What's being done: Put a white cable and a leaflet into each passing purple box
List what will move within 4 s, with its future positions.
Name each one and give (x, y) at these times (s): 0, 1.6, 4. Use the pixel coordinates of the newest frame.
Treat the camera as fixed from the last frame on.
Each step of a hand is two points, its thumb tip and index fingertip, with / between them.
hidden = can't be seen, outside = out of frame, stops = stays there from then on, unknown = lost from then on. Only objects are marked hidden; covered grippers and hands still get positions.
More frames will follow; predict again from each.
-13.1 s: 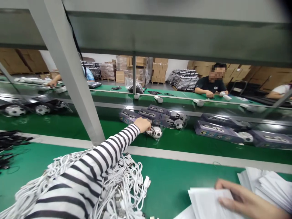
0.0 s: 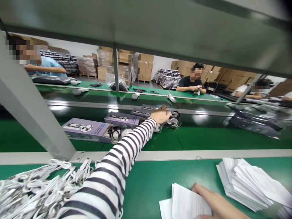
stack of white leaflets: (189, 204) (175, 152) outside
left hand: (168, 113)/(165, 111) (166, 148)/(167, 151) (178, 132)/(178, 129)
right hand: (197, 211)/(192, 199) (177, 112)/(179, 116) outside/(199, 215)

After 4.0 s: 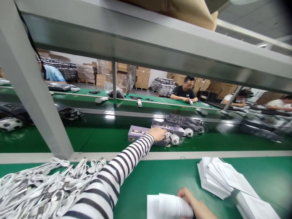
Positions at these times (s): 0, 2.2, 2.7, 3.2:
stack of white leaflets: (174, 206) (166, 213) (166, 213) outside
coiled white USB cable: hidden (158, 139) (138, 131) (126, 137)
purple product box: (145, 134) (176, 137) (179, 145) (179, 145)
left hand: (165, 136)/(166, 134) (160, 141)/(162, 134) (141, 125)/(141, 132) (128, 135)/(131, 136)
right hand: outside/(177, 205) (183, 129)/(186, 138) outside/(167, 190) outside/(155, 206)

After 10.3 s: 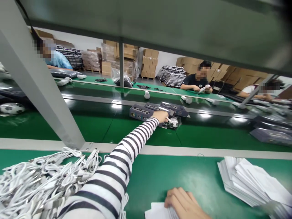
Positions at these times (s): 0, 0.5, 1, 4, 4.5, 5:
stack of white leaflets: (162, 212) (169, 200) (177, 188) (172, 190) (156, 188) (138, 185)
coiled white USB cable: hidden (170, 106) (156, 176) (149, 161) (126, 177) (119, 168)
left hand: (167, 122)/(166, 119) (171, 108)/(171, 108) (163, 190)/(157, 181) (147, 166)/(144, 160) (128, 186)/(126, 178) (123, 173)/(125, 172)

